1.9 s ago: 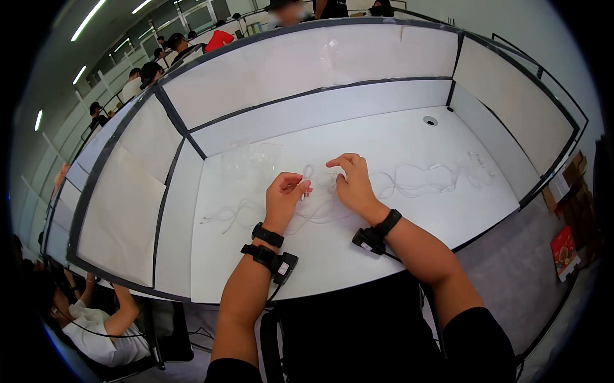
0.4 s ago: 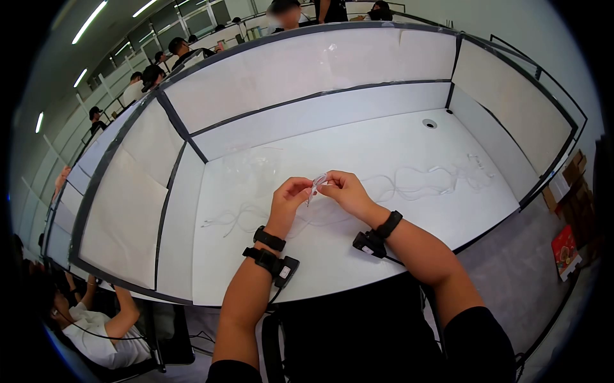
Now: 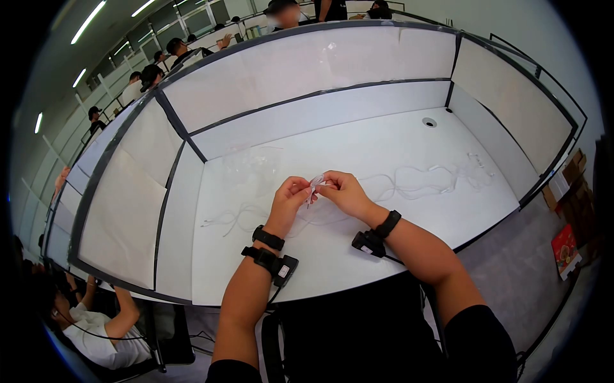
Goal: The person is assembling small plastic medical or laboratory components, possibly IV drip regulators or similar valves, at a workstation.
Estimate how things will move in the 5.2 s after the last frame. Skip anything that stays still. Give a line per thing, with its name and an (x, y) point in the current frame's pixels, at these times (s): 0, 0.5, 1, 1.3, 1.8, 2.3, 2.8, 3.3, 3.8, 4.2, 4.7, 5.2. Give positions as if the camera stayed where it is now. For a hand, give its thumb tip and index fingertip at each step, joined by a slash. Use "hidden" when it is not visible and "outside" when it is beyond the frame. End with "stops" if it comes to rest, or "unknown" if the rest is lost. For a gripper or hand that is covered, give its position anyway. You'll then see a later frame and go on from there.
right hand: (318, 188)/(314, 187) (318, 188)/(314, 183) (318, 186)/(317, 183) (319, 184)/(326, 180) (319, 185)/(329, 183) (320, 184)/(328, 184) (319, 185)/(328, 184) (320, 185)/(329, 184) (322, 183)/(330, 183) (326, 175)/(333, 177) (329, 171)/(336, 174) (329, 171)/(336, 175)

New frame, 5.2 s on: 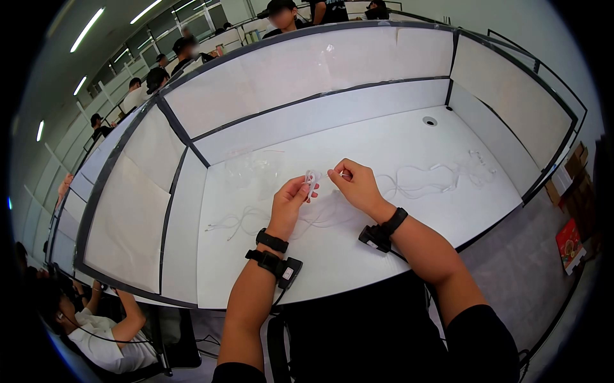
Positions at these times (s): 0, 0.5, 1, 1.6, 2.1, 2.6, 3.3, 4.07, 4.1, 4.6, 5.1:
white wired earphones: (312, 183) (305, 181) (303, 180) (298, 178) (292, 175) (287, 175) (277, 171) (256, 174) (253, 176) (359, 148) (384, 170)
left hand: (307, 186)/(310, 177) (301, 183)/(304, 177) (299, 182)/(301, 175) (293, 181)/(297, 176) (288, 179)/(292, 174) (284, 178)/(288, 174) (273, 177)/(276, 173) (250, 174)/(256, 171) (248, 175)/(253, 170) (215, 187)/(219, 181) (225, 195)/(224, 193)
right hand: (331, 173)/(338, 176) (331, 172)/(339, 176) (333, 171)/(340, 174) (335, 169)/(343, 172) (340, 164)/(346, 168) (345, 158)/(352, 163) (372, 139)/(377, 147) (423, 116)/(423, 125) (427, 115)/(427, 125) (501, 108)/(502, 117) (519, 136)/(523, 142)

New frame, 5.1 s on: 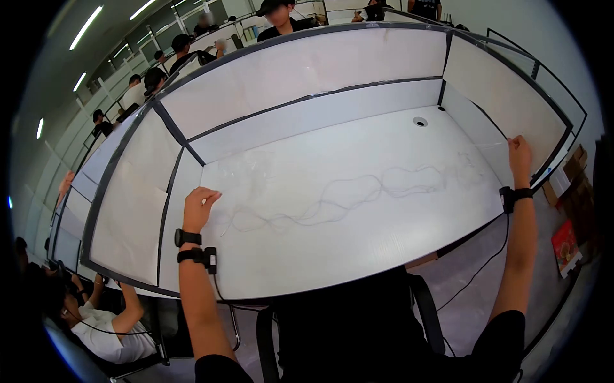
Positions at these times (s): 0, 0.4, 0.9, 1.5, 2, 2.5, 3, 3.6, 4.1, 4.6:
white wired earphones: (365, 173) (351, 196) (342, 201) (328, 205) (330, 201) (331, 202) (349, 199) (355, 196) stops
bunch of white earphone cables: (353, 194) (353, 194) (353, 194) (353, 194) (325, 211) (328, 212) (354, 199) (363, 192) stops
left hand: (217, 195)/(216, 193) (217, 229)/(215, 227) (228, 227)/(226, 223) (206, 229)/(204, 227) (210, 228)/(208, 216) (221, 222)/(215, 221) (269, 213)/(267, 220) (281, 197)/(289, 200) (277, 193)/(285, 191) (278, 193)/(284, 191)
right hand: (510, 139)/(514, 146) (476, 152)/(480, 154) (449, 150)/(451, 148) (329, 202)/(329, 198) (335, 193)/(339, 192) (336, 195)/(339, 193) (278, 226)/(271, 199) (305, 196)/(302, 194) (303, 197)/(302, 199) (304, 192)/(301, 196)

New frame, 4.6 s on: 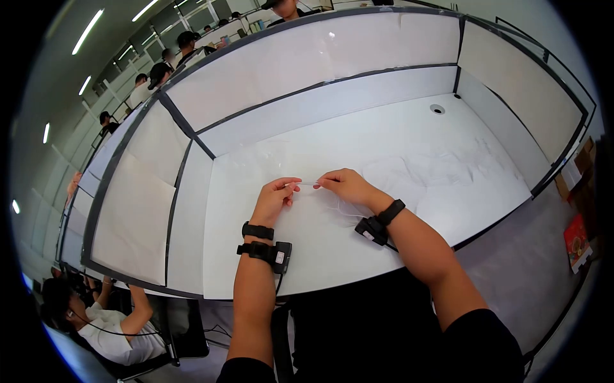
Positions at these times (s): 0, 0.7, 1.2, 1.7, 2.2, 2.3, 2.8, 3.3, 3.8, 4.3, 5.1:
white wired earphones: (374, 180) (378, 177) (380, 178) stops
left hand: (294, 184)/(301, 181) (297, 187)/(304, 186) (307, 192)/(307, 206) (303, 185)/(307, 197) (307, 188)/(309, 201) (307, 190)/(310, 202) (308, 192)/(312, 204) stops
right hand: (322, 181)/(318, 186) (324, 172)/(328, 176) (324, 168)/(329, 170) (329, 171)/(333, 164) (323, 190)/(319, 183) (324, 190)/(321, 184) (325, 189)/(325, 185) (329, 185)/(330, 183) (330, 183)/(329, 178) (321, 188)/(316, 177) (319, 193)/(319, 188)

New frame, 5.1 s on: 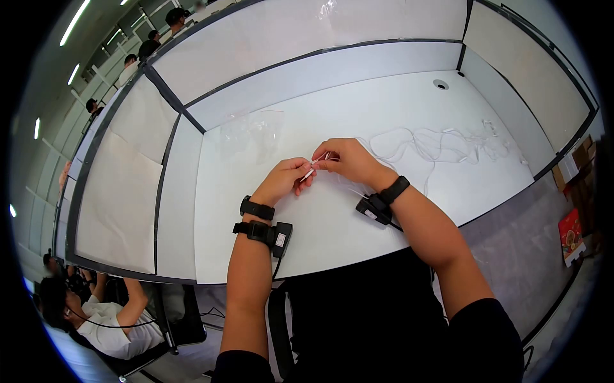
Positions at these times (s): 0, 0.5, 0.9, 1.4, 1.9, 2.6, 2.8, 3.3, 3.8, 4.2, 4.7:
left hand: (309, 163)/(313, 176) (307, 161)/(317, 172) (310, 165)/(319, 163) (310, 163)/(317, 156) (311, 161)/(313, 161) (311, 164)/(313, 163) (312, 163)/(313, 164) (309, 161)/(311, 157) stops

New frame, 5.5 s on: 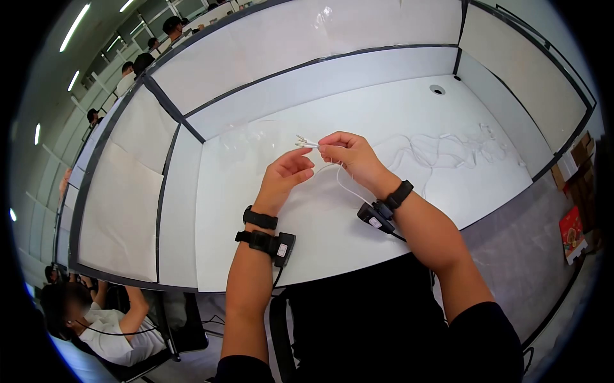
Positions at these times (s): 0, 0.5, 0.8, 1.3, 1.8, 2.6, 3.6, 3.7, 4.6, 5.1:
white wired earphones: (391, 158) (384, 162) (386, 159) (297, 192) (313, 203) (349, 191) (363, 183) (362, 181) (263, 178) (257, 186)
bunch of white earphone cables: (395, 155) (390, 158) (391, 156) (297, 192) (313, 203) (354, 190) (367, 182) (367, 179) (263, 178) (257, 186)
left hand: (308, 171)/(308, 149) (307, 162)/(313, 153) (307, 161)/(318, 157) (226, 151)/(231, 148) (188, 181)/(189, 178) (203, 168)/(204, 166) (203, 169)/(207, 165) (204, 168)/(207, 164) (211, 155)/(216, 149) (205, 162)/(209, 156)
right hand: (324, 149)/(320, 146) (317, 158)/(312, 156) (315, 158)/(311, 155) (300, 197)/(302, 212) (324, 204)/(328, 208) (346, 335)/(371, 321) (395, 357)/(397, 345) (365, 365)/(366, 356) (265, 181)/(262, 196) (261, 186)/(267, 206)

